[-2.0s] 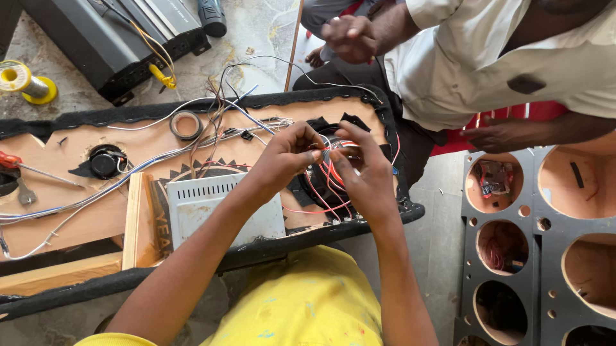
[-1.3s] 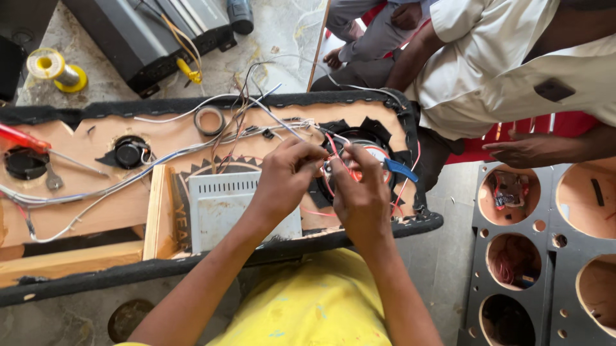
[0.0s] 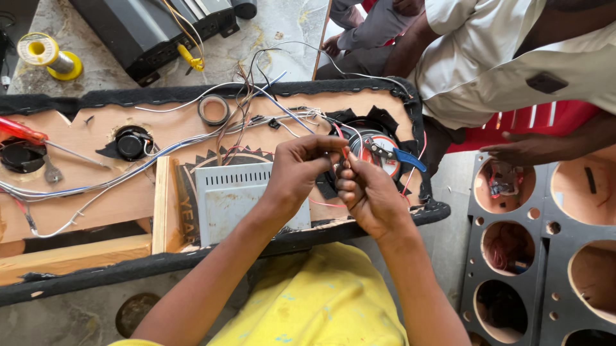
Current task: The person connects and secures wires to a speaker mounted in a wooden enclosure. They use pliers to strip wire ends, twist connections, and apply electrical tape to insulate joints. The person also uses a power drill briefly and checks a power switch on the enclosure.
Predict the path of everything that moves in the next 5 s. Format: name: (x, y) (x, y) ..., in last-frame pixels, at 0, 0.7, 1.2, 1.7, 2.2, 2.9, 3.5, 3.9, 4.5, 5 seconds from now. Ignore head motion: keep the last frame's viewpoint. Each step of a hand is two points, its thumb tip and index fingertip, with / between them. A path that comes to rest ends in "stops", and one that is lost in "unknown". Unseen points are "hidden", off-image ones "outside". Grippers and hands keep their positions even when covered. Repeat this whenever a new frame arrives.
right hand: (343, 162)/(346, 159) (352, 158)/(346, 164) (347, 167)/(344, 175) (349, 161)/(344, 170) (344, 163)/(337, 170) (349, 164)/(346, 170) (348, 168)/(359, 158) (350, 165)/(348, 163) (356, 161)/(364, 149) (356, 156)/(348, 159)

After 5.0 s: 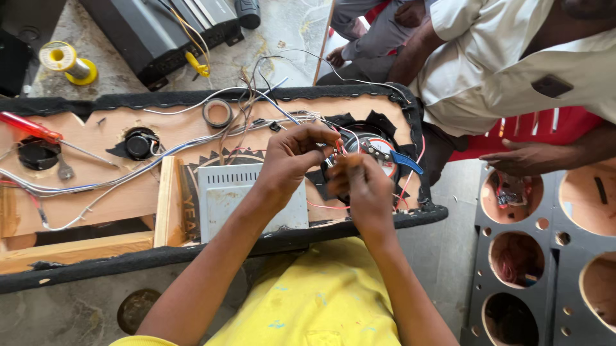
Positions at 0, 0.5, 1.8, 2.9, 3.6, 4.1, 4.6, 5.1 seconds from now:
roll of black electrical tape: (218, 113) (218, 113) (298, 222) (317, 214) (282, 210) (260, 208) (238, 150) (298, 213)
red speaker wire: (340, 150) (330, 173) (265, 170) (307, 171) (291, 179) (259, 167) (241, 140) (245, 133)
left hand: (330, 152)/(335, 137) (326, 177)/(323, 162) (253, 184)/(254, 164) (290, 190)/(308, 181) (272, 212)/(275, 204) (239, 201)/(245, 183) (227, 171)/(229, 153) (227, 150)/(228, 132)
right hand: (353, 157)/(346, 159) (359, 173)/(353, 181) (245, 206)/(242, 180) (298, 225)/(314, 217) (302, 203)/(301, 193) (279, 246)/(282, 230) (271, 194)/(282, 180) (289, 230)/(297, 213)

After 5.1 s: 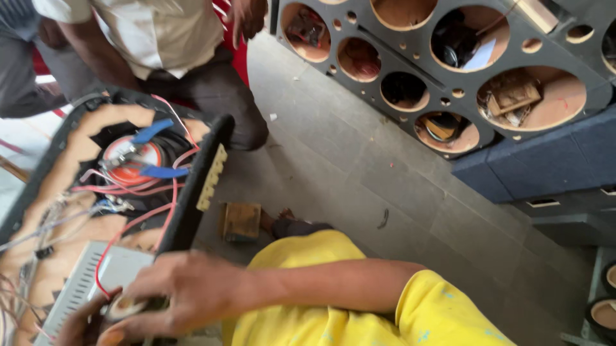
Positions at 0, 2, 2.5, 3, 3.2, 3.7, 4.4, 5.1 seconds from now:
red speaker wire: (99, 274) hidden hidden (115, 255) (110, 257) (118, 237) hidden hidden

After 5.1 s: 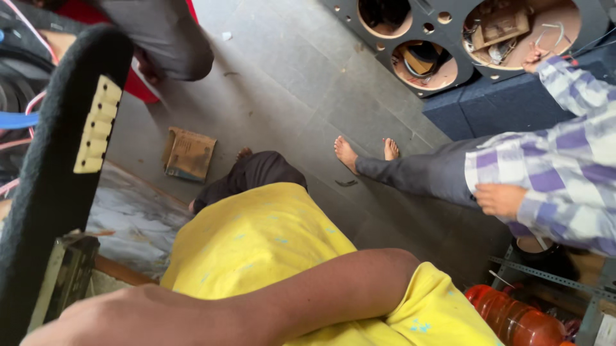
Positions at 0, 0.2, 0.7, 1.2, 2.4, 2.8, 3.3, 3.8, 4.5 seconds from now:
roll of black electrical tape: hidden hidden hidden (286, 197) outside outside outside stops
blue-handled wire stripper pliers: (14, 120) (14, 120) (14, 120) (14, 120) (14, 120) (14, 120) outside (28, 164) (35, 129)
right hand: outside outside (184, 285)/(181, 285) (239, 227)/(223, 227) outside outside outside (43, 203)/(8, 175) outside

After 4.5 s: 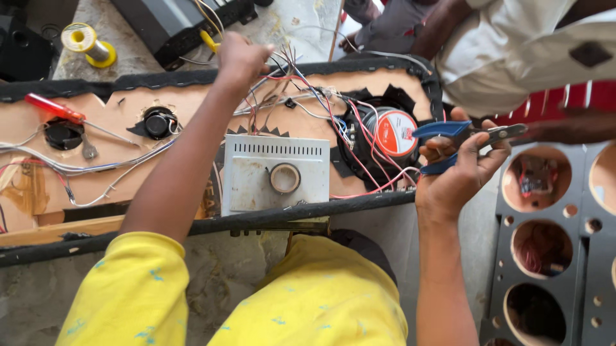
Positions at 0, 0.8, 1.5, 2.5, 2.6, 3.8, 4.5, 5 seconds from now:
blue-handled wire stripper pliers: (467, 141) (313, 95) (306, 95) (334, 82) (338, 80) (321, 97) stops
red speaker wire: (284, 79) (273, 106) (283, 104) (281, 93) (276, 89) (266, 119) stops
thin black wire: (284, 53) (291, 82) (302, 83) (296, 77) (296, 80) (297, 88) stops
left hand: (269, 53)/(257, 63) (281, 85)/(282, 87) (291, 90)/(290, 89) (305, 92)/(277, 92) (298, 88)/(277, 86) (283, 107)/(294, 106) (284, 106)/(293, 99) (289, 110)/(295, 105)
right hand: (484, 132)/(488, 124) (330, 112)/(325, 97) (309, 106)/(313, 99) (311, 105)/(313, 93) (321, 105)/(323, 81) (308, 90)/(295, 83) (305, 93)/(292, 84) (306, 93)/(300, 86)

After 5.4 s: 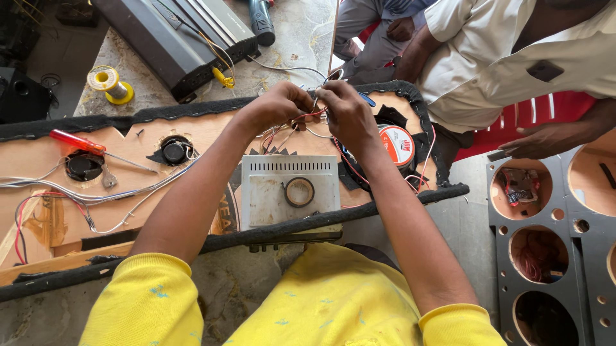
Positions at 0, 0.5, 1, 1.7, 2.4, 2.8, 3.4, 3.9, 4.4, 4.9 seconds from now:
thin black wire: (316, 100) (311, 96) (308, 104) (307, 106) (314, 104) (314, 105) (316, 113) (313, 110) (311, 103) (313, 99)
left hand: (312, 119)/(317, 115) (305, 110)/(309, 102) (304, 109)/(305, 111) (303, 111)/(304, 113) (307, 107)/(309, 108) (304, 108)/(308, 104) (309, 120)/(310, 114) (308, 110)/(308, 110) (307, 108)/(304, 107) (309, 105)/(307, 102)
right hand: (329, 109)/(318, 92) (328, 109)/(317, 95) (319, 110)/(312, 101) (314, 113)/(317, 107) (319, 100)/(322, 101) (315, 114)/(318, 99) (322, 109)/(325, 112) (322, 115)/(322, 109) (322, 119)/(320, 112) (318, 106)/(326, 99)

